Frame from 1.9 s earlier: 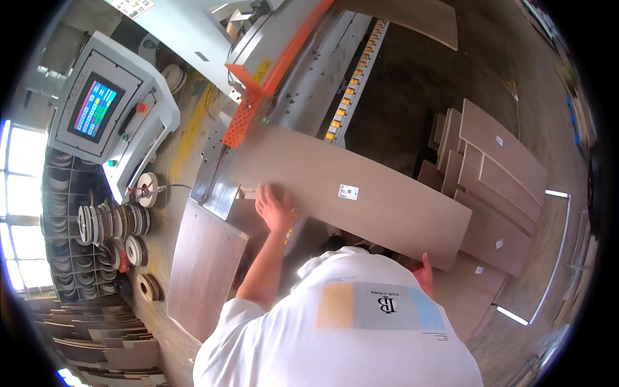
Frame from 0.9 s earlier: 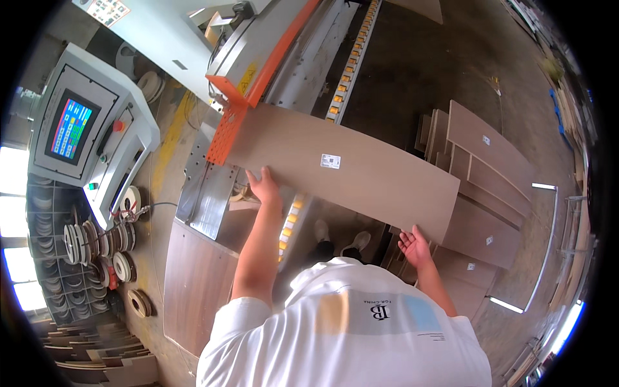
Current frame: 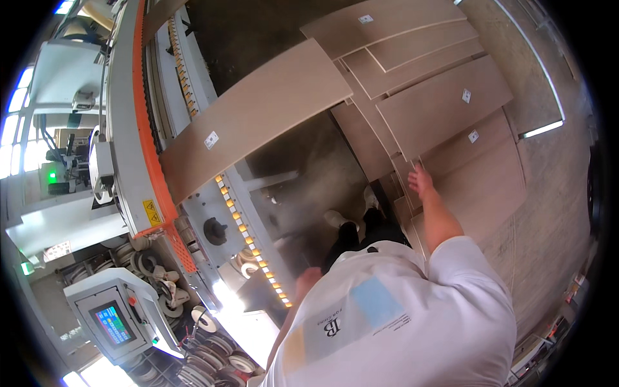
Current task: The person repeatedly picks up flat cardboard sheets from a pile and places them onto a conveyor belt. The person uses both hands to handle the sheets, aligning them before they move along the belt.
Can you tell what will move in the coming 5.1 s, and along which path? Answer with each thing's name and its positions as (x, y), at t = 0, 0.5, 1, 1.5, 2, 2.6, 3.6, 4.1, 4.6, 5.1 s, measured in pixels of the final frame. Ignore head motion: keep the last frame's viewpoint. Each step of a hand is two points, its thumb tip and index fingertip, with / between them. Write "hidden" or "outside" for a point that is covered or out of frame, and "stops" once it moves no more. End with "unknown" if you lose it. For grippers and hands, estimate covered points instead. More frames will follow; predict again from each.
long brown board with label: (445, 104) (444, 106) (418, 144) (379, 185) (321, 225) (249, 285) (235, 263) (233, 203) (129, 74) (129, 74)
left hand: (319, 276)/(319, 271) (309, 269)/(311, 264) (332, 205)/(331, 201) (284, 249)/(284, 246) (241, 266)/(248, 262) (242, 280)/(229, 292) (247, 259)/(239, 263) (231, 233)/(224, 233) (324, 267)/(323, 259) (309, 279)/(310, 272)
right hand: (416, 164)/(414, 168) (407, 152)/(404, 157) (355, 215)/(348, 216) (420, 170)/(412, 173) (423, 168)/(418, 168) (412, 193)/(409, 191) (377, 198)/(383, 199) (354, 156)/(355, 156) (406, 185)/(406, 188) (431, 171)/(431, 179)

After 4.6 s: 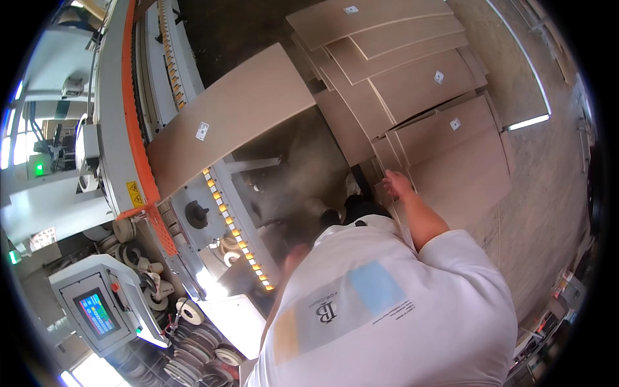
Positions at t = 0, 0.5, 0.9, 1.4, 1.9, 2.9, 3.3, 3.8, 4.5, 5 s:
short narrow brown board: (443, 131) (439, 133) (430, 138) (420, 143) (391, 167) (261, 209) (232, 226) (232, 205) (164, 42) (164, 42)
left hand: (304, 251)/(303, 243) (289, 262)/(290, 256) (308, 257)/(307, 252) (328, 216)/(328, 210) (342, 197)/(345, 192) (225, 253)/(224, 248) (226, 243)/(217, 251) (217, 227)/(211, 232) (203, 189)/(199, 188) (228, 196)/(213, 196)
right hand: (387, 170)/(386, 174) (412, 159)/(413, 167) (391, 168)/(391, 177) (380, 180)/(376, 178) (366, 206)/(369, 204) (343, 158)/(340, 164) (304, 207)/(310, 202) (301, 184)/(301, 176) (384, 198)/(385, 198) (397, 176)/(400, 181)

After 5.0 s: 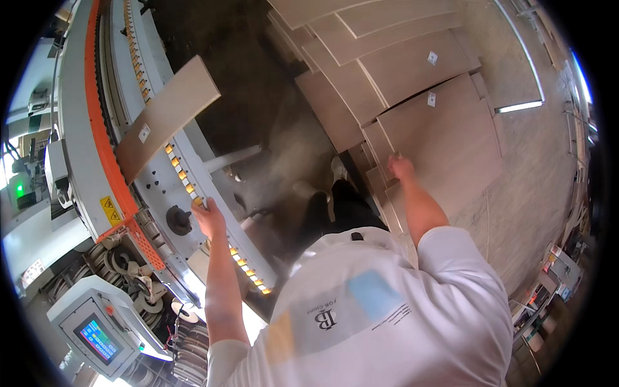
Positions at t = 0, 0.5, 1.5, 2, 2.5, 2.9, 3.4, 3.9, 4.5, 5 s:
short narrow brown board: (430, 109) (428, 113) (385, 141) (369, 177) (296, 222) (227, 261) (188, 292) (159, 260) (333, 375) (333, 375)
left hand: (209, 199)/(193, 200) (208, 201)/(191, 204) (284, 202)/(270, 191) (316, 219)/(316, 204) (246, 267)/(241, 250) (215, 267)/(211, 260) (211, 252)/(204, 258) (191, 223)/(181, 229) (166, 252)/(162, 248) (179, 323)/(179, 326)
right hand: (389, 160)/(392, 166) (396, 146)/(394, 156) (371, 174)/(352, 180) (380, 174)/(376, 181) (389, 112)/(390, 119) (330, 148)/(332, 149) (293, 203)/(300, 197) (279, 161)/(276, 154) (328, 167)/(330, 161) (353, 161)/(352, 159)

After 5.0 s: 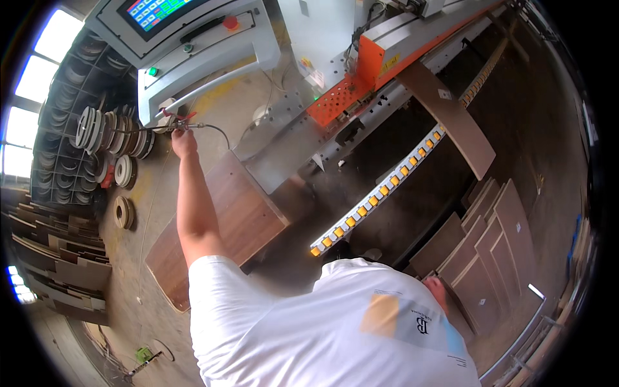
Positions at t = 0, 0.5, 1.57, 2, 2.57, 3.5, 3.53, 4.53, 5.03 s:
air blow gun with hose: (177, 126) (153, 139) (387, 320) (400, 347) (402, 319) (344, 302) (345, 297) (222, 184) (161, 129)
left hand: (190, 128)/(182, 128) (156, 137)/(154, 136) (368, 311)/(371, 303) (386, 328)/(386, 325) (384, 300)/(386, 297) (326, 292)/(330, 283) (328, 288)/(330, 280) (236, 191)/(235, 181) (178, 124)/(176, 125)
right hand: (428, 279)/(426, 277) (412, 277)/(412, 274) (305, 357)/(303, 354) (302, 345)/(303, 342) (315, 350)/(314, 347) (323, 345)/(323, 342) (325, 344)/(325, 342) (345, 324)/(343, 324) (351, 323)/(353, 319)

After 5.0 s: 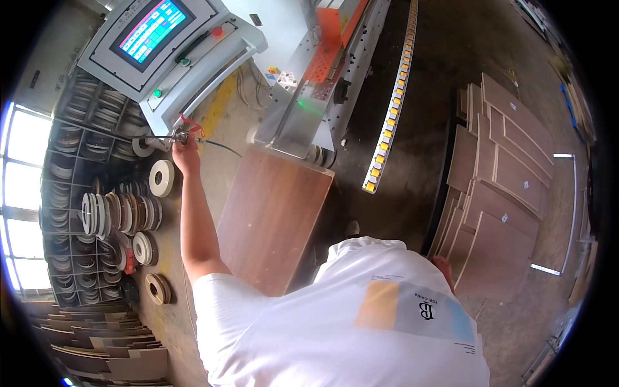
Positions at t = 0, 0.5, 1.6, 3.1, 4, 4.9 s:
wide brown board: (495, 256) (495, 256) (488, 261) (462, 229) (435, 189) (380, 143)
air blow gun with hose: (180, 137) (188, 127) hidden hidden (188, 130) (188, 130)
left hand: (193, 133)/(191, 135) (202, 128)/(202, 129) (380, 249)/(378, 244) (389, 207)/(384, 211) (351, 182)/(339, 187) (347, 197)/(334, 186)
right hand: (430, 265)/(430, 262) (427, 277)/(426, 275) (439, 284)/(439, 288) (466, 280)/(463, 284) (469, 243)/(458, 248) (424, 211)/(428, 204)

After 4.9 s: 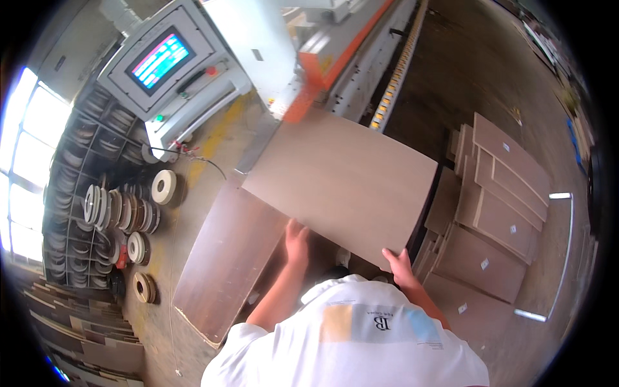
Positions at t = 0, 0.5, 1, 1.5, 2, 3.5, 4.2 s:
wide brown board: (343, 184) (353, 168) (367, 142) (433, 44) stops
long brown board with label: (466, 312) (466, 312) (466, 312) (466, 312) (466, 312) (417, 275) (388, 256)
left hand: (307, 230)/(298, 219) (318, 212)/(311, 200) (332, 179)/(331, 171) (341, 272)/(342, 272) (327, 264)/(327, 263) (355, 254)/(356, 254) (317, 198)/(312, 208)
right hand: (387, 252)/(394, 245) (399, 232)/(405, 227) (413, 196)/(414, 196) (408, 282)/(403, 287) (399, 313)/(397, 318) (433, 316)/(424, 314) (442, 314)/(436, 310)

